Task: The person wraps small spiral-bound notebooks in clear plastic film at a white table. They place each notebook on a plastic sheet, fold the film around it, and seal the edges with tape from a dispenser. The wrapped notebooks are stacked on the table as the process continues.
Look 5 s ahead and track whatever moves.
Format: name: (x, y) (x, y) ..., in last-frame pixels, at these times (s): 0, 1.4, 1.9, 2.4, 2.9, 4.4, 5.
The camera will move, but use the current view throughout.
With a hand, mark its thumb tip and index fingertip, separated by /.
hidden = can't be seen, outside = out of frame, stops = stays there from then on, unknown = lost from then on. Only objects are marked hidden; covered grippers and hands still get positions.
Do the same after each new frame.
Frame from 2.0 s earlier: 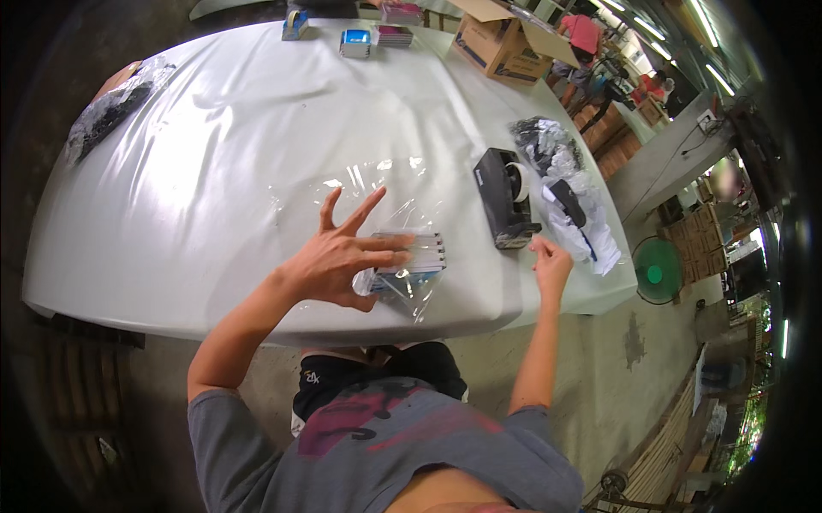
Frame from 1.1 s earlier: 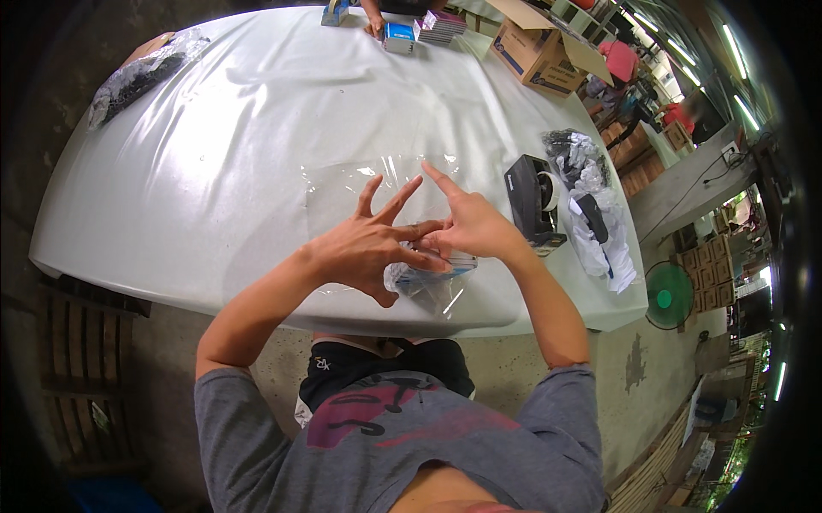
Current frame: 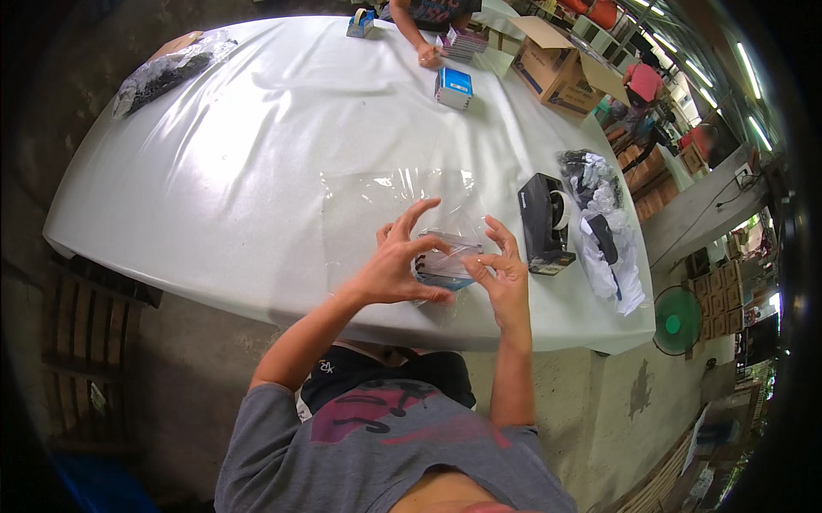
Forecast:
left hand: (448, 290)/(447, 256) (459, 171)/(450, 150) (452, 241)/(456, 235) (448, 284)/(457, 199) (440, 284)/(457, 264) (441, 283)/(457, 264) (439, 286)/(451, 259)
right hand: (465, 267)/(466, 259) (458, 249)/(473, 208) (464, 248)/(466, 238) (472, 254)/(468, 249) (536, 286)/(539, 261) (561, 280)/(558, 274) (528, 279)/(516, 276)

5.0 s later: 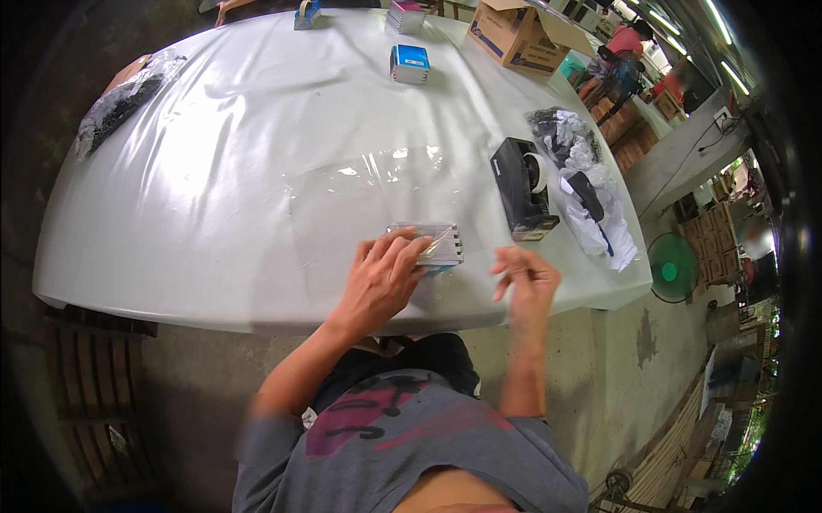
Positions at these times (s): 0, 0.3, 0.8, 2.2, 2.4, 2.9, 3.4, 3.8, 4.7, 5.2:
stack of spiral notebooks in clear film: (434, 248) (435, 244) (437, 245) (414, 234) (395, 237) (409, 238) (409, 238) (406, 225) (397, 227) (408, 228)
left hand: (419, 272)/(426, 243) (420, 272)/(426, 238) (415, 276)/(437, 242) (379, 275)/(364, 209) (387, 271)/(362, 203) (348, 180)/(333, 160) (343, 191)/(360, 150) (355, 187)/(370, 145) (366, 171)/(358, 123) (430, 299)/(362, 209)
right hand: (511, 251)/(498, 250) (445, 251)/(425, 260) (435, 256)/(418, 264) (426, 258)/(458, 186) (401, 282)/(443, 188) (417, 198)/(435, 169) (436, 186)/(429, 156) (439, 178)/(435, 145) (483, 170)/(490, 133) (435, 276)/(442, 193)

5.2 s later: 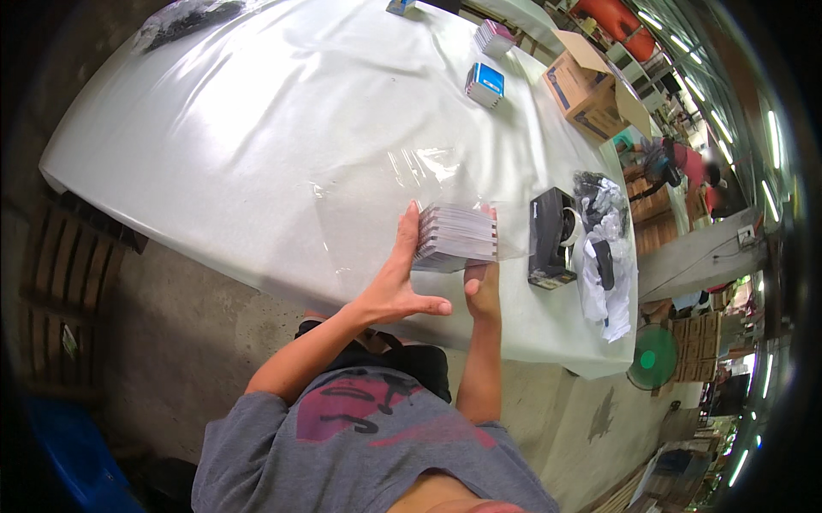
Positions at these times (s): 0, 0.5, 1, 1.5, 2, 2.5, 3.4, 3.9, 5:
stack of spiral notebooks in clear film: (453, 239) (444, 244) (440, 249) (434, 253) (448, 245) (451, 247) (448, 263) (447, 268) (465, 263)
left hand: (449, 310)/(409, 205) (429, 316)/(395, 203) (409, 295)/(422, 231) (395, 275)/(446, 241) (421, 278)/(455, 243) (423, 277)/(456, 252) (421, 296)/(436, 236) (427, 298)/(474, 262) (419, 288)/(470, 258)
right hand: (460, 290)/(483, 216) (441, 309)/(495, 234) (441, 292)/(460, 247) (447, 302)/(442, 252) (448, 197)/(442, 172) (433, 233)/(438, 203) (465, 296)/(477, 263) (470, 312)/(466, 274) (584, 271)/(593, 267)

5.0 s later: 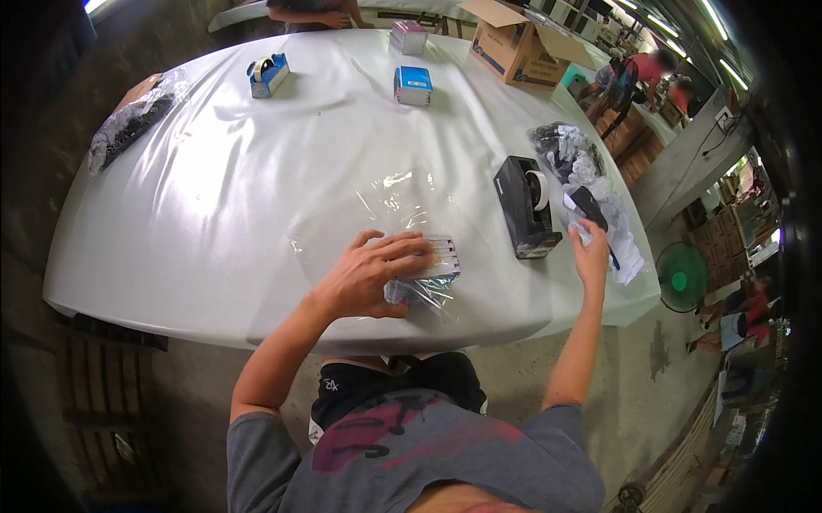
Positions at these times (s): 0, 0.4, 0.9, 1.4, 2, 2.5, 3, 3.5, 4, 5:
left hand: (397, 305)/(432, 260) (396, 312)/(430, 262) (386, 314)/(440, 268) (383, 316)/(439, 269) (388, 318)/(442, 272) (419, 293)/(432, 266) (434, 259)/(439, 241) (414, 271)/(402, 252) (417, 226)/(410, 214) (413, 256)/(394, 221)
right hand: (566, 224)/(574, 216) (546, 219)/(542, 229) (552, 244)/(550, 246) (470, 251)/(473, 183) (457, 257)/(446, 182) (446, 262)/(444, 253) (413, 264)/(451, 193) (420, 277)/(464, 199) (409, 257)/(435, 196) (419, 210)/(411, 202)

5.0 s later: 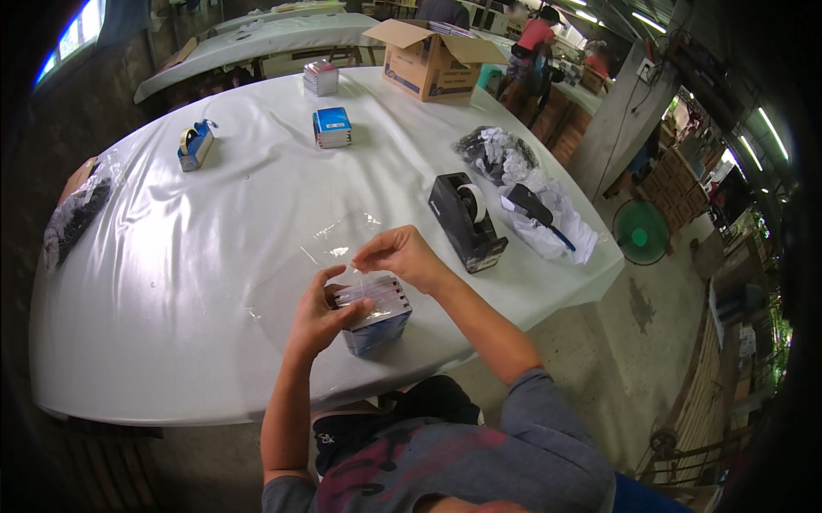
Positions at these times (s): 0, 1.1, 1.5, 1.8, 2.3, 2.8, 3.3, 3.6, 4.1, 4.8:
stack of spiral notebooks in clear film: (374, 314) (374, 319) (374, 321) (374, 322) (376, 322) (380, 325) (383, 317) stops
left hand: (369, 302)/(343, 271) (359, 290)/(350, 285) (353, 282)/(352, 288) (355, 288)/(352, 288) (354, 292)/(350, 284) (370, 322)/(324, 247) (362, 324)/(369, 301) stops
right hand: (364, 257)/(354, 251) (366, 287)/(367, 284) (364, 286)/(365, 286) (366, 287)/(366, 288) (363, 293)/(364, 279) (370, 293)/(368, 285) (480, 235)/(481, 226) (475, 223)/(487, 232) (475, 225)/(472, 232) (502, 274)/(501, 269)

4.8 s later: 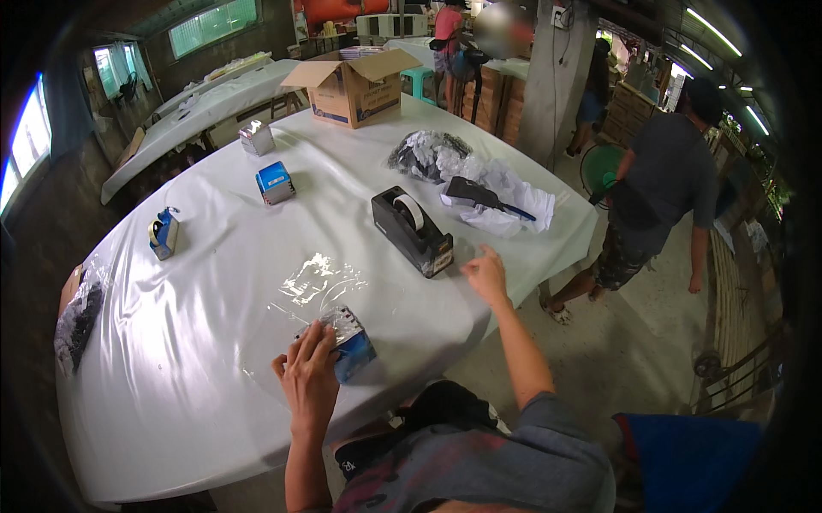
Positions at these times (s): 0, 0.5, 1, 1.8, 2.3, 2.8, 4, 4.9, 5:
stack of spiral notebooks in clear film: (344, 344) (337, 342) (318, 338) (335, 337) (342, 345) (345, 346) (250, 274) stops
left hand: (329, 355)/(329, 331) (332, 357)/(329, 326) (344, 352)/(289, 317) (332, 357)/(328, 327) (343, 375)/(331, 330) (347, 357)/(322, 315) (321, 275)/(301, 251) unknown
right hand: (464, 268)/(462, 263) (450, 246)/(447, 245) (338, 315)/(334, 333) (337, 344)/(337, 360) (343, 358)/(354, 368) (374, 362)/(368, 349) (371, 369)/(363, 357) (385, 366)/(376, 350) (385, 365)/(376, 350)

